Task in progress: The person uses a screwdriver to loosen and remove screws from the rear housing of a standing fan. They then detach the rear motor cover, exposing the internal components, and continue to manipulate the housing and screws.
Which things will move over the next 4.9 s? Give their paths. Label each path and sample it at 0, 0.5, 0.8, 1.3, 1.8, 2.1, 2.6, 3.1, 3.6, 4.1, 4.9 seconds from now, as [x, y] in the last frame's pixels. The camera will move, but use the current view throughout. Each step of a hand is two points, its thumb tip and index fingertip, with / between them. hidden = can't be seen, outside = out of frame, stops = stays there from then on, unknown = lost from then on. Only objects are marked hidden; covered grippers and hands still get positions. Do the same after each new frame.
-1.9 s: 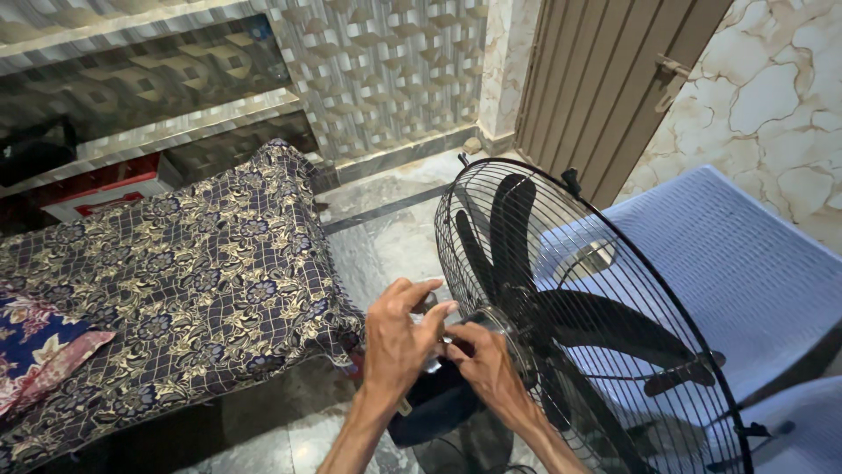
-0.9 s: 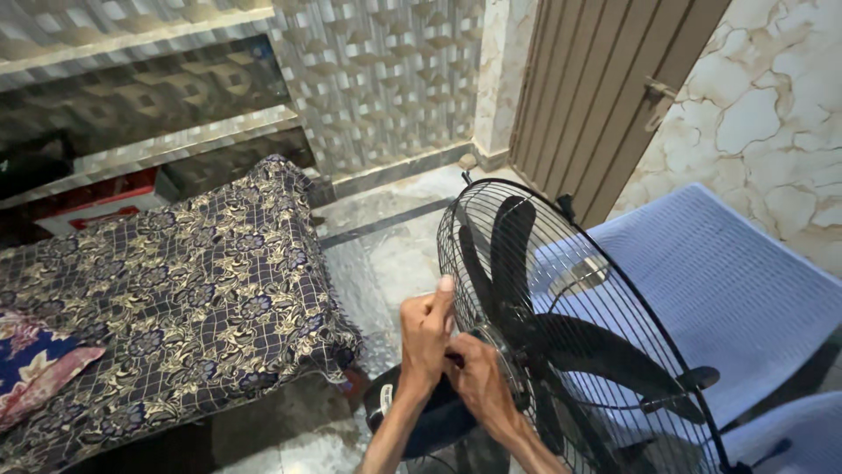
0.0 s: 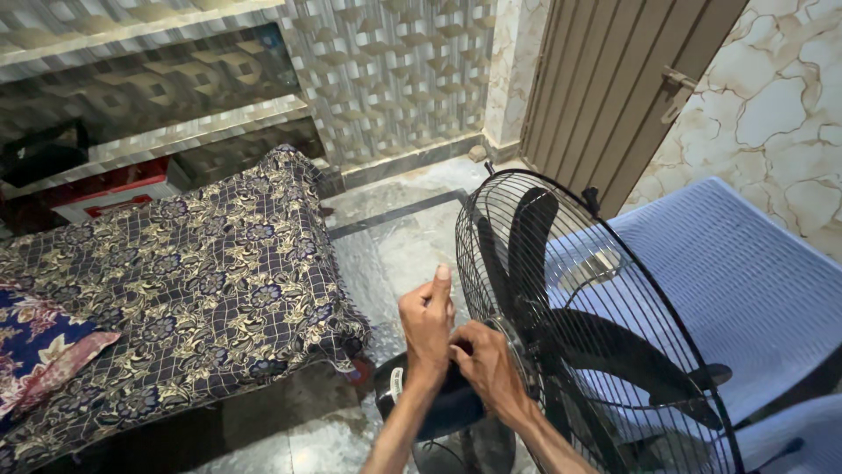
green-handled screwdriver: [438, 316] [445, 314] [448, 314] [443, 314] [441, 316] [446, 316] [444, 318] [451, 319] [447, 311] [416, 310] [405, 376]
left hand: [443, 270]/[446, 313] [450, 269]/[450, 311] [452, 268]/[450, 315] [429, 269]/[445, 312] [430, 273]/[445, 310] [438, 271]/[452, 307] [435, 276]/[448, 314] [449, 276]/[456, 318] [445, 269]/[450, 313] [399, 259]/[414, 306] [400, 318]/[409, 359]
right hand: [452, 349]/[453, 341] [455, 343]/[454, 336] [453, 348]/[451, 336] [451, 343]/[453, 336] [453, 345]/[453, 337] [455, 341]/[455, 336] [460, 345]/[457, 338] [457, 347]/[456, 336] [461, 351]/[460, 338] [477, 364]/[475, 361] [469, 368]/[469, 359]

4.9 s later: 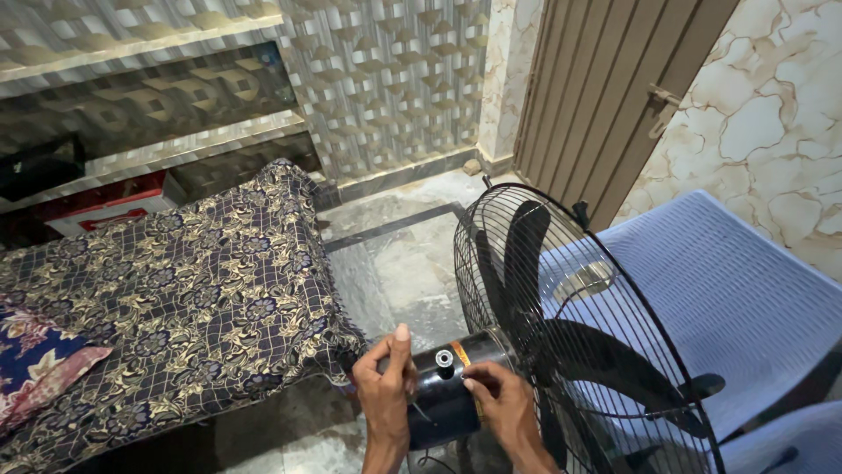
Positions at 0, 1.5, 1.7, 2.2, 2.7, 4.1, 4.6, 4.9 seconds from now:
green-handled screwdriver: [405, 388] [445, 338] [449, 337] [451, 335] [454, 333] hidden hidden hidden
left hand: [401, 331]/[409, 372] [447, 293]/[453, 335] [450, 294]/[455, 340] [450, 291]/[456, 344] [456, 288]/[460, 340] [467, 370]/[462, 360] [455, 383]/[454, 374] [470, 405]/[469, 394]
right hand: [468, 383]/[468, 373] [463, 380]/[465, 368] [463, 379]/[465, 368] [464, 380]/[465, 370] [463, 381]/[467, 371] [469, 376]/[469, 370] [477, 386]/[467, 381] [477, 399]/[466, 393]

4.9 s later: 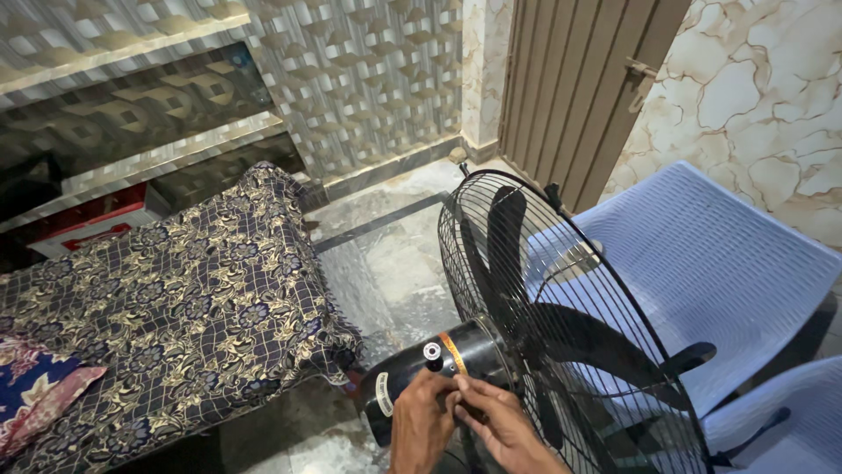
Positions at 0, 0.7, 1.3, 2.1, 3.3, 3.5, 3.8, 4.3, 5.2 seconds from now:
small metal screw: [455, 379] [452, 416] [435, 427] [446, 446] [445, 375] [448, 381] [451, 381] [448, 377] hidden
left hand: [457, 393]/[455, 382] [390, 442]/[372, 363] [394, 439]/[374, 369] [378, 421]/[353, 373] [443, 375]/[442, 368] [441, 373]/[440, 369] [429, 385]/[440, 374] [430, 382]/[442, 371] [430, 376]/[437, 366]
right hand: [465, 386]/[455, 381] [459, 421]/[455, 414] [443, 427]/[438, 424] [450, 443]/[446, 446] [460, 398]/[448, 378] [460, 393]/[451, 384] [462, 391]/[454, 384] [454, 386]/[454, 374] [443, 377]/[447, 368]

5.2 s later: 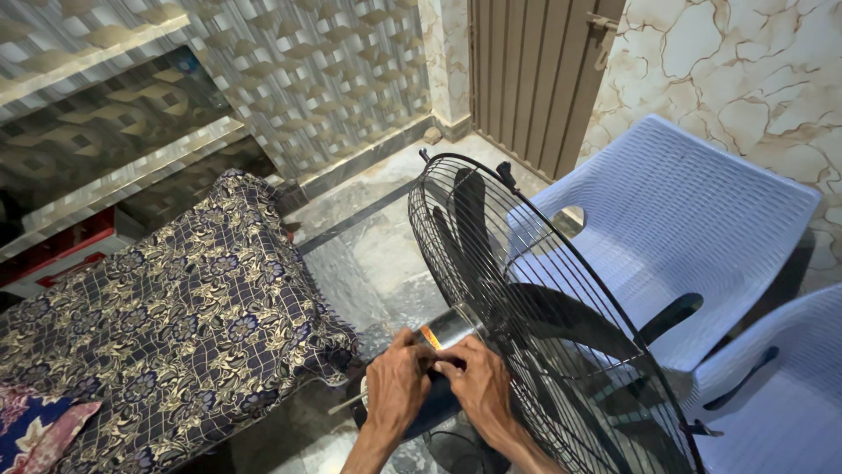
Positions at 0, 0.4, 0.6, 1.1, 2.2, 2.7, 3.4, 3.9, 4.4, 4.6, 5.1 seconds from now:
green-handled screwdriver: [364, 395] [369, 413] [368, 409] [365, 392] [365, 398] [410, 348] [425, 339] [452, 394] [501, 396] [501, 399] [461, 411]
left hand: [424, 366]/[430, 355] [428, 360]/[426, 355] [433, 357]/[425, 355] [430, 356]/[422, 354] [434, 355]/[422, 350] [420, 331]/[412, 327] [430, 321]/[406, 291] [399, 444]/[382, 347] [410, 436]/[384, 347] [411, 434]/[387, 349] [417, 423]/[388, 351]
right hand: [437, 366]/[441, 356] [435, 364]/[440, 358] [437, 363]/[440, 358] [438, 365]/[440, 356] [433, 363]/[439, 355] [442, 353]/[446, 347] [450, 346]/[446, 344] [475, 401]/[469, 398] [512, 413]/[501, 407] [505, 414]/[503, 407] [479, 409]/[471, 403]

